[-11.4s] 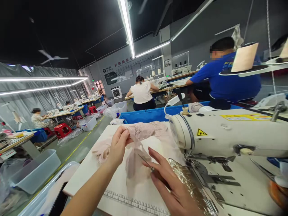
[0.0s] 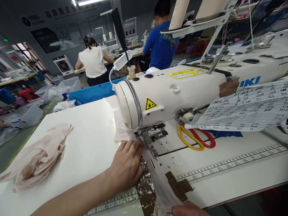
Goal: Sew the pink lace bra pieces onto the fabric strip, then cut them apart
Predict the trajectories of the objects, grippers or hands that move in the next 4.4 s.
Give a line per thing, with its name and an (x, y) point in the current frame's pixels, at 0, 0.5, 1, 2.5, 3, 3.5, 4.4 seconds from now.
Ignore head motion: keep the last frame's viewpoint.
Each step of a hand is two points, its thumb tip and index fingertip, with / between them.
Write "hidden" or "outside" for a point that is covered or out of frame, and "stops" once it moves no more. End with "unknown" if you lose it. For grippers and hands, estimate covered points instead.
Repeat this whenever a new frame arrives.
pink lace bra piece: (163, 192) (160, 193) (152, 191) (128, 181) (124, 172) (135, 173) (134, 170)
small metal thread snips: hidden hidden (181, 175) hidden hidden (163, 158) (152, 146)
left hand: (140, 161)/(143, 147) (141, 163)/(145, 147) (138, 154)/(143, 144) (137, 147)/(140, 138) (137, 138)/(137, 139) (135, 137)/(134, 139) (136, 137)/(133, 140)

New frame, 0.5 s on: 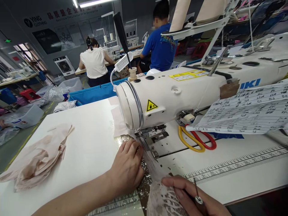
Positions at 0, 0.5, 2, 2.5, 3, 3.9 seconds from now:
pink lace bra piece: (161, 195) (152, 192) (129, 182) (125, 174) (136, 174) (135, 171)
small metal thread snips: hidden (182, 177) hidden hidden (164, 159) (152, 148)
left hand: (141, 164)/(146, 148) (139, 155)/(144, 145) (138, 148)/(140, 139) (138, 139)/(137, 140) (135, 138)/(135, 140) (137, 138)/(134, 141)

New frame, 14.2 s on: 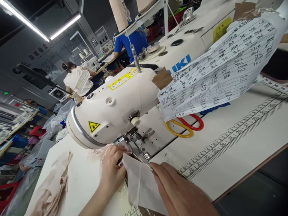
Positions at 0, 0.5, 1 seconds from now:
small metal thread snips: (145, 164) (139, 159) hidden
right hand: (163, 177)/(149, 169) (157, 177)/(143, 163) unknown

